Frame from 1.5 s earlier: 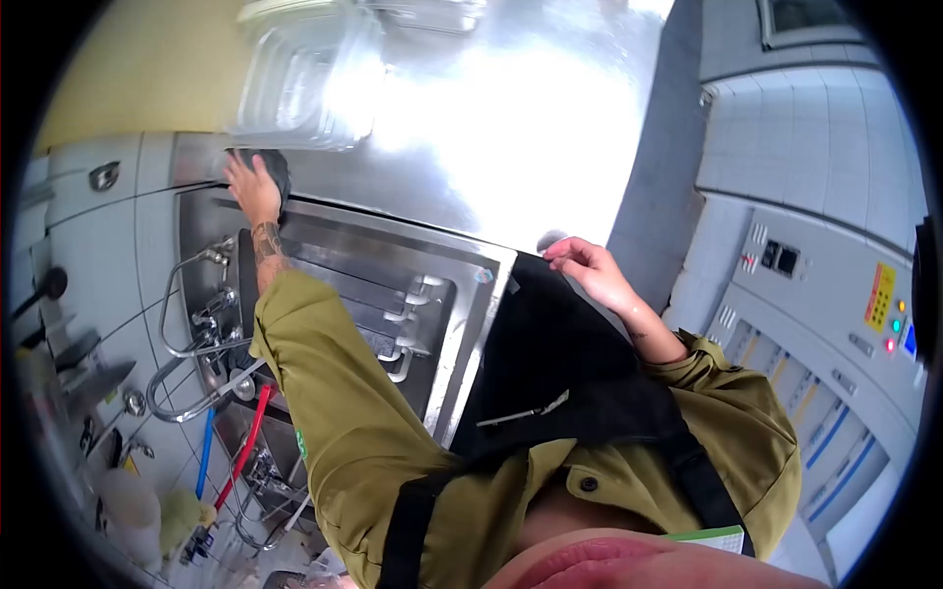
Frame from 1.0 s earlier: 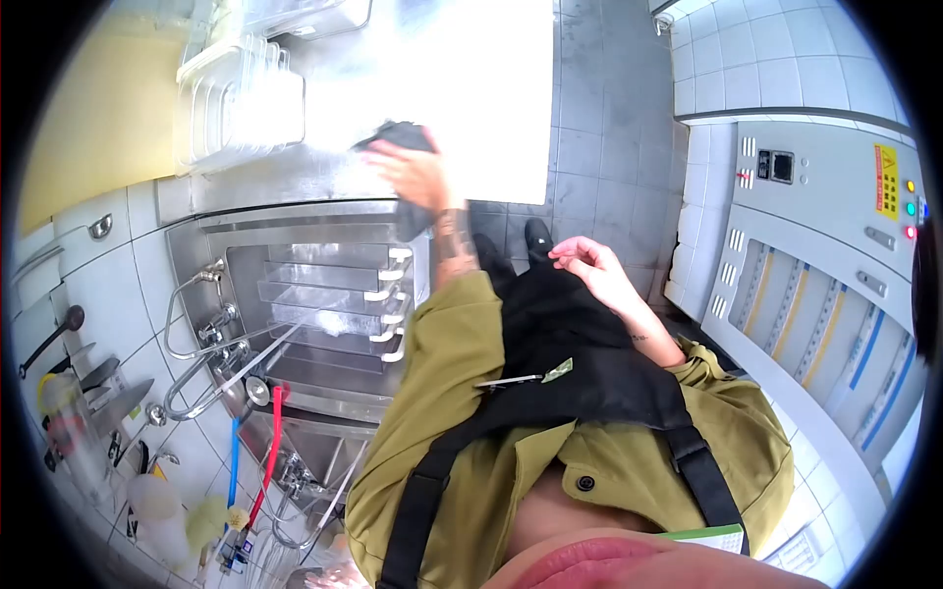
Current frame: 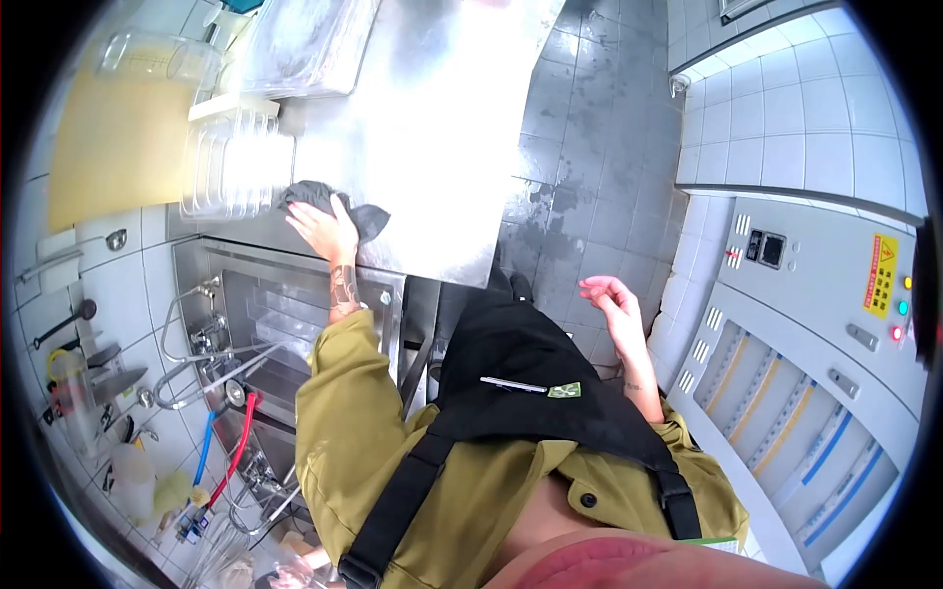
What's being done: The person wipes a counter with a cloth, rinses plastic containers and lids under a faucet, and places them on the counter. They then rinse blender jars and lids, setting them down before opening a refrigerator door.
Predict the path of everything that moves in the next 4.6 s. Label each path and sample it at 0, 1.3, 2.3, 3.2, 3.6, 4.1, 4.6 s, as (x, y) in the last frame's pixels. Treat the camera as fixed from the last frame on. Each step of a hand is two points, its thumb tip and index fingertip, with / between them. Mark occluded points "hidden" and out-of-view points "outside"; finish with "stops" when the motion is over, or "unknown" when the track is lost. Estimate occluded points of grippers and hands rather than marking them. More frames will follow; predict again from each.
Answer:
dark gray cloth: (336, 211) hidden (327, 257) (506, 69) (471, 159) (391, 117) (310, 129)
stack of clear square containers: (236, 166) (236, 166) (236, 166) (233, 165) (237, 164) (243, 169) (318, 238)
left hand: (336, 196)/(295, 202) (288, 374)/(294, 364) (291, 295)/(291, 273) (201, 213)/(235, 205) (230, 217)/(249, 195) (236, 222)/(238, 202) (260, 275)/(296, 257)
right hand: (597, 292)/(588, 283) (323, 404)/(321, 403) (356, 191)/(372, 166) (511, 105)/(516, 83) (478, 132)/(496, 107) (384, 145)/(396, 111) (314, 154)/(309, 121)

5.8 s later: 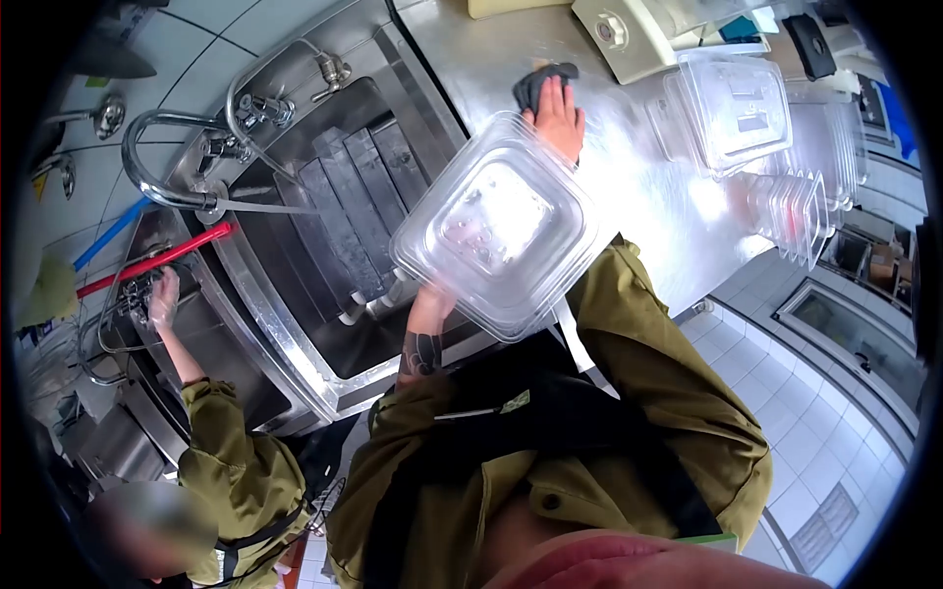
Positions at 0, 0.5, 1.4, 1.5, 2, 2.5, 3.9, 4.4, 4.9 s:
dark gray cloth: (545, 87) (392, 103) (513, 136) (466, 104) (482, 44) (702, 259) hidden hidden (385, 298)
stack of clear square containers: (501, 224) (374, 286) (310, 296) (307, 291) (306, 208) (478, 65) (538, 37) stops
left hand: (436, 250)/(451, 233) (334, 312)/(343, 300) (142, 270)/(140, 273) (146, 258)/(145, 259) (254, 317)/(269, 311) (406, 96)/(447, 82) (412, 300)/(422, 310) (386, 248)/(393, 262) (364, 328)/(366, 308)
right hand: (529, 112)/(550, 80) (411, 93)/(395, 78) (489, 173)/(512, 144) (454, 151)/(460, 119) (495, 81)/(479, 61) (680, 292)/(693, 273) (410, 369)/(395, 335) (386, 306)/(397, 290) (389, 334)/(401, 274)

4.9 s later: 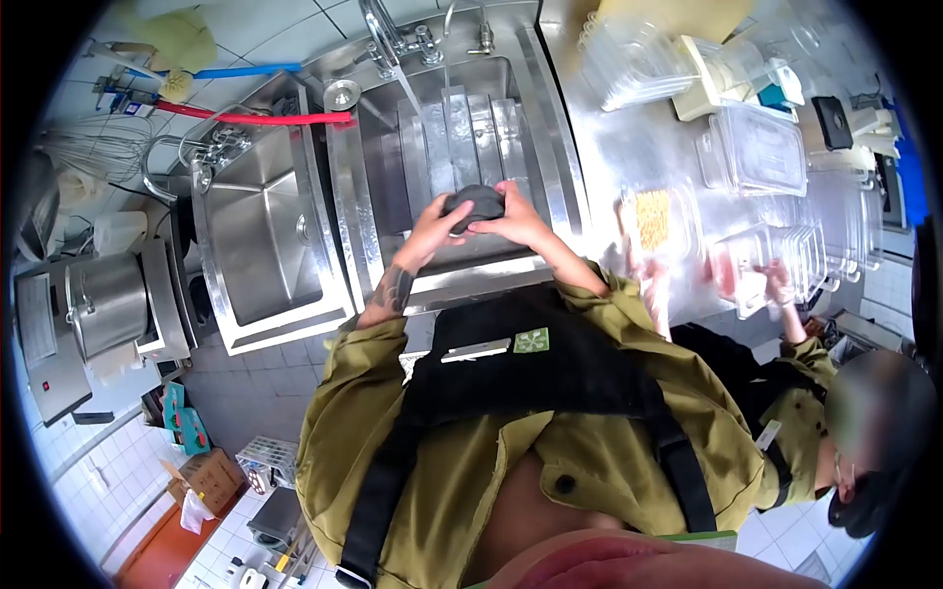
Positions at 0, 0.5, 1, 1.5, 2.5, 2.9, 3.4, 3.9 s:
dark gray cloth: (474, 206) (299, 92) (298, 95) (298, 95) (298, 95) (298, 95) (298, 95) hidden
clear narrow bin with white handle: hidden (440, 161) (440, 161) (437, 151) (438, 153) (433, 142) (424, 158) (340, 154)
clear narrow bin with white handle: hidden (463, 142) (456, 142) (458, 141) (458, 139) (465, 135) (468, 154) (500, 131)
left hand: (466, 201)/(464, 199) (302, 77)/(288, 81) (344, 140)/(343, 134) (448, 186)/(443, 177) (449, 214)/(453, 214) (438, 156)/(449, 161) (427, 128)/(435, 141) (373, 95)/(358, 108)
right hand: (475, 225)/(498, 187) (478, 212)/(491, 189) (456, 217)/(467, 210) (436, 234)/(441, 239) (445, 207)/(462, 210) (451, 155)/(452, 161) (445, 124)/(452, 146) (397, 31)/(422, 51)

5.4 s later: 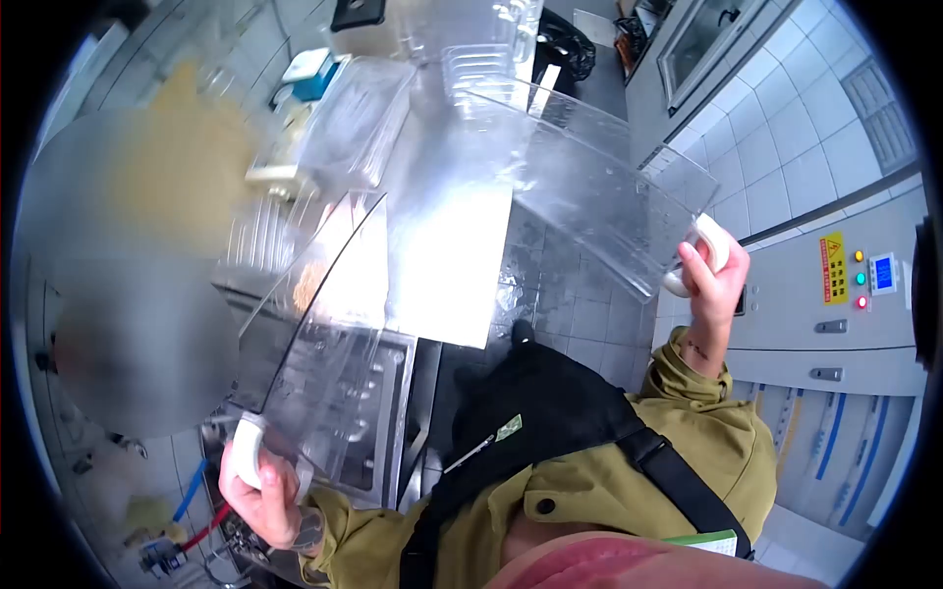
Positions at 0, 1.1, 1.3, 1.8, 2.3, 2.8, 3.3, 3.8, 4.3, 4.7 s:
clear narrow bin with white handle: (306, 331) (578, 10) outside (448, 29) (439, 39) (439, 39) (439, 39) hidden hidden hidden
clear narrow bin with white handle: (592, 184) (649, 43) outside (458, 16) (451, 26) (451, 26) (451, 26) hidden hidden hidden
clear narrow bin with white handle: hidden outside outside outside outside outside outside outside (785, 135) (837, 291)
clear narrow bin with white handle: hidden outside outside outside outside outside outside outside (652, 90) (740, 239)
left hand: (265, 468)/(264, 448) outside outside outside outside outside outside (708, 31)/(705, 24) (814, 158)/(805, 145) (851, 267)/(843, 255)
right hand: (683, 244)/(692, 238) (672, 39)/(672, 40) outside outside outside outside outside outside outside/(627, 9) (705, 138)/(702, 144)

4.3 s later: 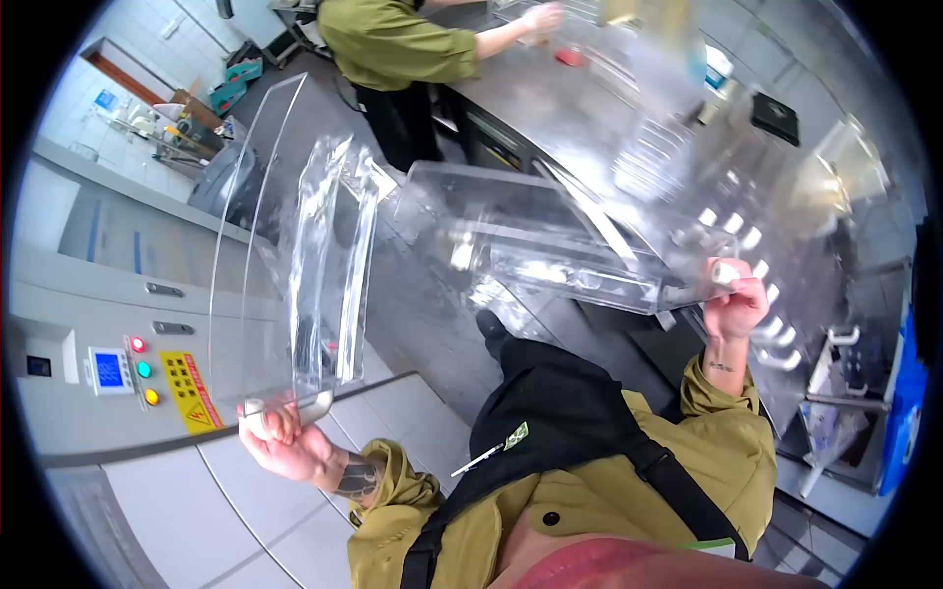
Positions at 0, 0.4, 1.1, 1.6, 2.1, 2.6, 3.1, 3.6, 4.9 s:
clear narrow bin with white handle: (295, 250) (184, 191) (219, 52) outside outside outside outside outside (482, 44)
clear narrow bin with white handle: (553, 239) (331, 153) (292, 73) outside outside outside outside (474, 8) (488, 31)
left hand: (240, 418)/(267, 433) (153, 321)/(167, 323) (170, 99)/(175, 110) outside outside outside outside outside (454, 59)/(453, 64)
right hand: (740, 283)/(713, 269) (417, 103)/(418, 117) (310, 63)/(313, 71) (386, 3)/(388, 10) outside outside outside outside/(464, 3) (449, 37)/(452, 46)

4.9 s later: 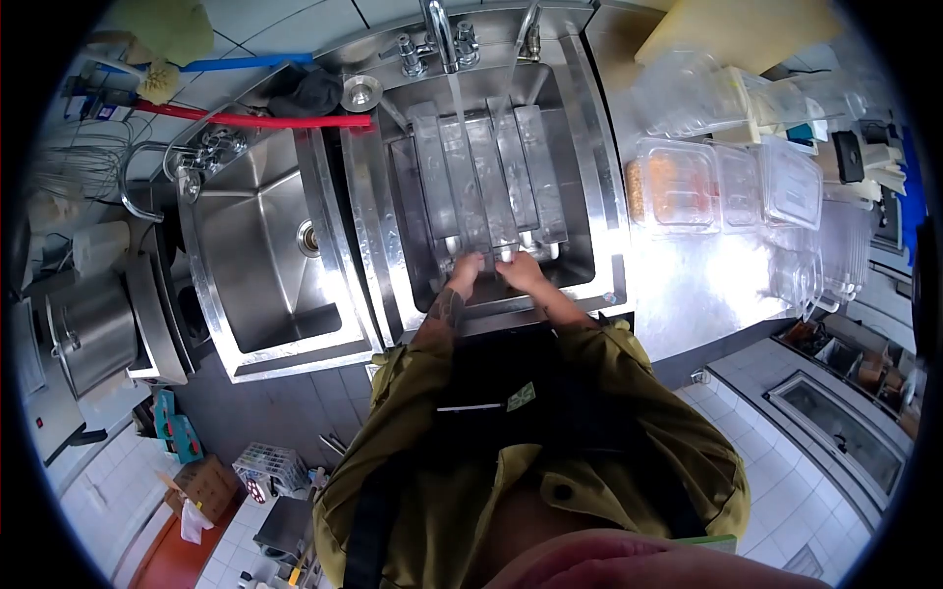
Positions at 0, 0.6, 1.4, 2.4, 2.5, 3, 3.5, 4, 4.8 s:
pair of clear bins with white handles: hidden (412, 205) (411, 197) (358, 279) (370, 284) (399, 331) (219, 319) (241, 273) (272, 261)
left hand: (479, 252)/(481, 257) (488, 241)/(499, 242) (437, 208)/(429, 214) (312, 239)/(322, 241) (322, 244)/(333, 244) (384, 309)/(411, 304) (193, 299)/(210, 288) (233, 278)/(238, 277) (282, 256)/(283, 257)
right hand: (495, 266)/(508, 269) (502, 280)/(511, 279) (542, 268)/(551, 264) (463, 258)/(432, 276) (490, 269)/(467, 286) (540, 224)/(573, 241) (282, 252)/(308, 266) (224, 152)/(239, 144) (202, 229)/(207, 227)

